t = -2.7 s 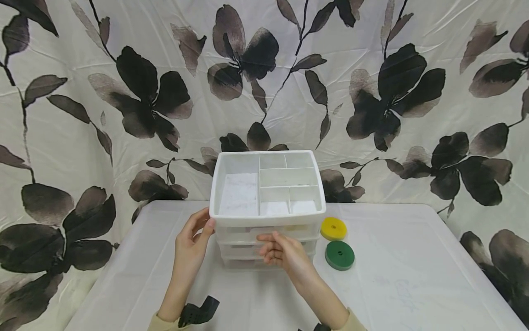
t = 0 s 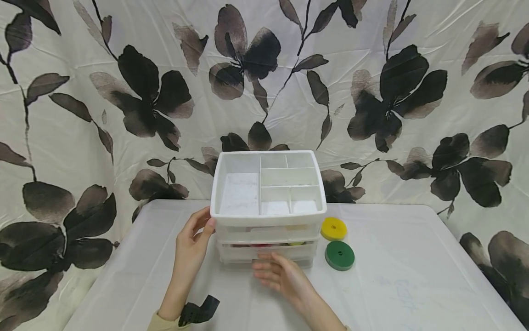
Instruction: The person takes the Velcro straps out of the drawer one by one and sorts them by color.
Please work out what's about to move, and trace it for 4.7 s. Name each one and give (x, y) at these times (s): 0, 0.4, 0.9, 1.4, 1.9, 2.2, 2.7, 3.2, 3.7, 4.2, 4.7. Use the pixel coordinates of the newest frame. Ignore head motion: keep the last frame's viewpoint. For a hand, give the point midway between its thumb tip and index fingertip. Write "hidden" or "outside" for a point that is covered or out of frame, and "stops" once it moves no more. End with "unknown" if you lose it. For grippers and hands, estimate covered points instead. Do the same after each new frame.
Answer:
clear plastic drawer: (267, 252) (266, 258) (267, 264) (268, 271) (268, 275) stops
yellow Velcro strap roll: (295, 244) (295, 244) (295, 244) (295, 244) (295, 244) (295, 244) (295, 244) (295, 244) (295, 244) (295, 244) (292, 267)
right hand: (257, 251) (257, 261) (259, 273) (257, 285) (256, 292) (257, 294) (266, 310) (284, 295) (285, 265) stops

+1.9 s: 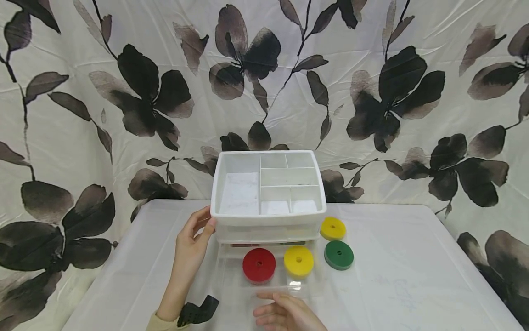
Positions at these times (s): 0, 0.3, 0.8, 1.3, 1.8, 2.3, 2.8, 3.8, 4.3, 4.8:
right hand: (256, 291) (257, 294) (266, 309) (284, 294) (285, 265) (281, 264) (282, 265) (284, 266) (282, 269) (284, 264)

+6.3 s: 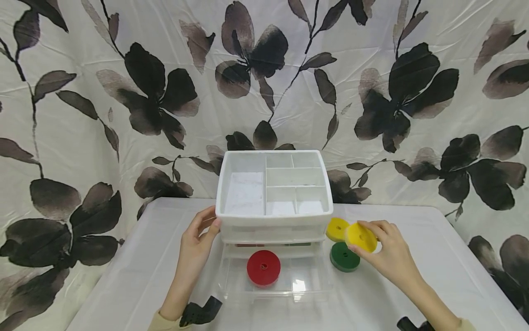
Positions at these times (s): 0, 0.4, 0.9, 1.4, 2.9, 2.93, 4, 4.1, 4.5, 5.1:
yellow Velcro strap roll: (360, 238) (366, 230) (367, 227) (366, 230) stops
right hand: (345, 234) (351, 227) (353, 223) (354, 226) (350, 231) (350, 231) (336, 248) (332, 250) (311, 260) (282, 268)

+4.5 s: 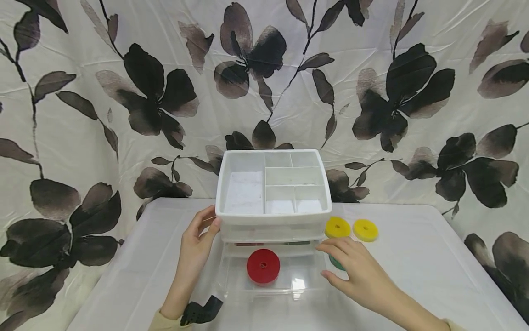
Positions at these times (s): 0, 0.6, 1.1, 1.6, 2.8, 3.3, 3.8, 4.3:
red Velcro strap roll: (263, 266) (263, 266) (263, 266) (262, 269) (263, 271) (274, 270) (279, 267) (288, 267)
right hand: (310, 258) (281, 266) (262, 276) (252, 272) (252, 276) (261, 276) (266, 269) (275, 267)

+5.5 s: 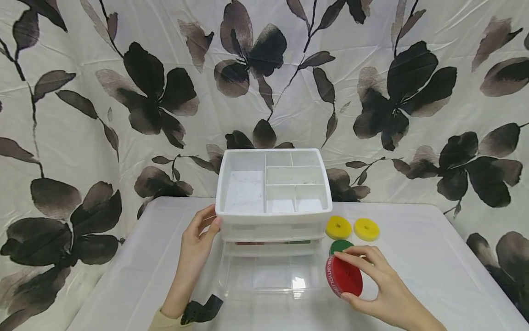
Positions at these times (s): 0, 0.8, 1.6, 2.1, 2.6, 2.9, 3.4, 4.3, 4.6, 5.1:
red Velcro strap roll: (344, 277) (353, 285) (350, 287) stops
right hand: (329, 273) (334, 279) (332, 282) (330, 284) (329, 284) (330, 281) (326, 290) (291, 324) (276, 320) (259, 303)

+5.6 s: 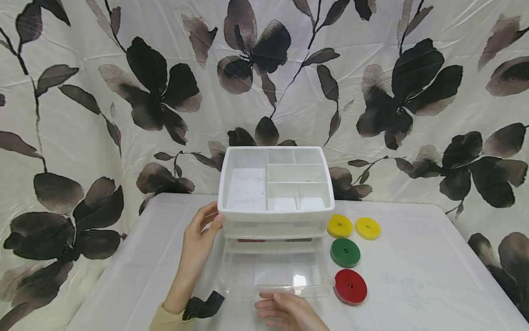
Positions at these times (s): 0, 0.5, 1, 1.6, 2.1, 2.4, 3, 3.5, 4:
clear plastic drawer: (275, 272) (275, 270) (275, 265) (275, 256) (274, 251) (274, 249) stops
right hand: (259, 292) (257, 288) (259, 279) (259, 265) (257, 257) (257, 253) (258, 246) stops

